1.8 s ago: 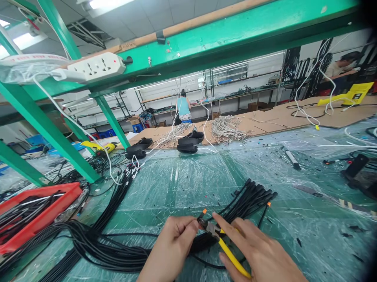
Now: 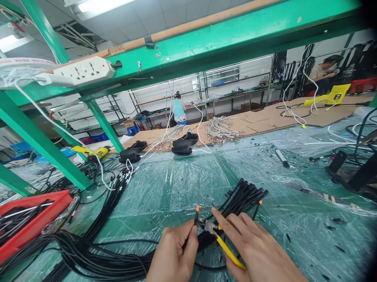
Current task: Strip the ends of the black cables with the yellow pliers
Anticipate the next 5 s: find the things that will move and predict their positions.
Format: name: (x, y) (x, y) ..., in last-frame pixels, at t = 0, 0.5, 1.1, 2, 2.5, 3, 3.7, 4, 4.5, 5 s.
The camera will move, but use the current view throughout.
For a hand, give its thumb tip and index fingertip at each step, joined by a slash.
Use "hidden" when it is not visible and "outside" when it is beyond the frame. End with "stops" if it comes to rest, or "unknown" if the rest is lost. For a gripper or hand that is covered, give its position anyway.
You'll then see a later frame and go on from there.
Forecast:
black cable with orange tip: (196, 216) (189, 211) (197, 225) (197, 217) (197, 220) (198, 216) (198, 216) (196, 215) stops
left hand: (199, 226)/(201, 246) (190, 217)/(198, 227) (197, 227)/(191, 251) (196, 213)/(186, 240) (196, 215)/(195, 234) (196, 214)/(196, 232) (201, 217)/(195, 242) (198, 218)/(193, 245) (197, 215)/(190, 239) (194, 216)/(192, 232)
right hand: (236, 251)/(215, 215) (230, 254)/(210, 221) (228, 244)/(208, 214) (222, 246)/(207, 218) (222, 247)/(206, 225) (218, 254)/(208, 245) (229, 237)/(211, 206) (228, 239)/(210, 210) (231, 241)/(209, 209) (233, 238)/(210, 208)

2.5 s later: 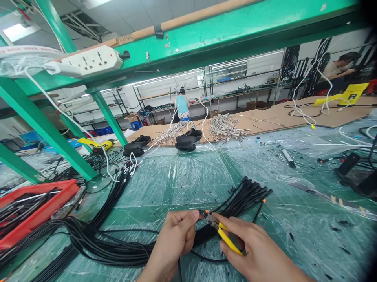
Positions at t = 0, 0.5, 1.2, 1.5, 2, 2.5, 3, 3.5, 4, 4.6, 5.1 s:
left hand: (201, 209)/(199, 227) (201, 208)/(201, 225) (207, 211)/(200, 234) (203, 211)/(197, 237) (203, 209)/(195, 231) (199, 210)/(197, 225) (202, 215)/(200, 228) (205, 216)/(190, 232) (202, 213)/(191, 233) (206, 216)/(201, 239) (204, 212)/(209, 223)
right hand: (225, 240)/(210, 219) (222, 247)/(212, 238) (232, 232)/(216, 201) (231, 233)/(215, 205) (235, 235)/(214, 204) (237, 233)/(215, 203) (239, 236)/(215, 205) (237, 240)/(214, 212) (230, 243)/(213, 221) (234, 234)/(215, 204) (228, 241)/(210, 218)

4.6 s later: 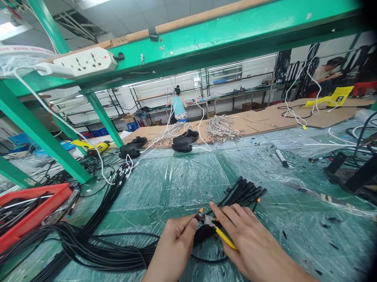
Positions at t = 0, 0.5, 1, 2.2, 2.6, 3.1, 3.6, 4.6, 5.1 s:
black cable with orange tip: (198, 215) (197, 212) (200, 221) (199, 214) (199, 210) (197, 207) (202, 211) (203, 216) (201, 211)
left hand: (201, 217)/(196, 240) (199, 214)/(204, 224) (201, 222)/(194, 238) (200, 210)/(193, 234) (201, 211)/(197, 233) (199, 209)/(193, 234) (209, 218)/(212, 229) (207, 218)/(206, 241) (204, 213)/(204, 232)
right hand: (228, 235)/(210, 205) (223, 242)/(205, 220) (232, 239)/(209, 212) (224, 240)/(209, 224) (221, 241)/(208, 223) (229, 232)/(212, 201) (228, 229)/(213, 197) (231, 232)/(212, 205) (216, 243)/(213, 246)

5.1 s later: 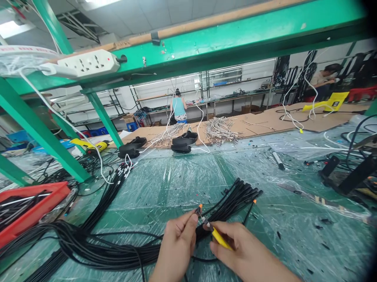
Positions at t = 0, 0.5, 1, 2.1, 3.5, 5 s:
yellow-handled pliers: (216, 234) (218, 231) (217, 236) (219, 230) (217, 227) (216, 227)
left hand: (201, 212)/(201, 231) (204, 215)/(205, 233) (199, 210)/(194, 230) (203, 219)/(213, 214) (203, 218)/(209, 206) (202, 219)/(208, 208)
right hand: (212, 242)/(210, 245) (224, 236)/(209, 209) (211, 243)/(216, 258) (223, 232)/(211, 207) (221, 227)/(211, 198) (219, 225)/(210, 198)

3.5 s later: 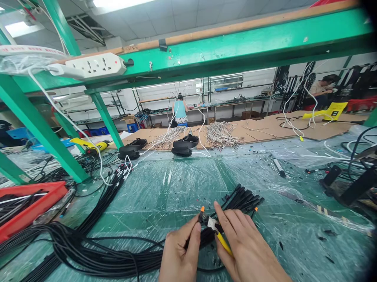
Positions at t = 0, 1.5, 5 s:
yellow-handled pliers: (219, 235) (218, 235) (223, 223)
black cable with orange tip: (201, 215) (201, 216) (192, 209)
left hand: (205, 226)/(211, 213) (204, 226)/(209, 214) (192, 210)/(200, 215)
right hand: (222, 235)/(213, 204) (220, 234)/(212, 204) (227, 236)/(219, 218)

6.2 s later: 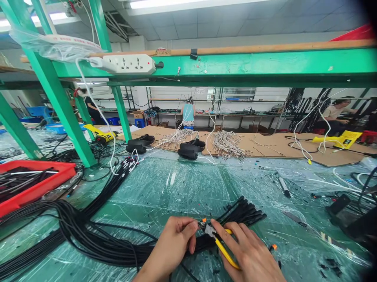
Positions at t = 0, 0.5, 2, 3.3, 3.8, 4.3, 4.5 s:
yellow-handled pliers: (219, 240) (218, 245) hidden hidden hidden (229, 233) (236, 229)
black cable with orange tip: (201, 224) (200, 221) (203, 218) (202, 222) (203, 222) (203, 216) (201, 215)
left hand: (200, 219)/(196, 245) (200, 216)/(196, 243) (203, 216)/(210, 216) (203, 218)/(203, 235) (203, 216)/(204, 233) (200, 214)/(207, 224) (200, 214)/(204, 222)
right hand: (230, 248)/(212, 221) (215, 258)/(205, 231) unknown

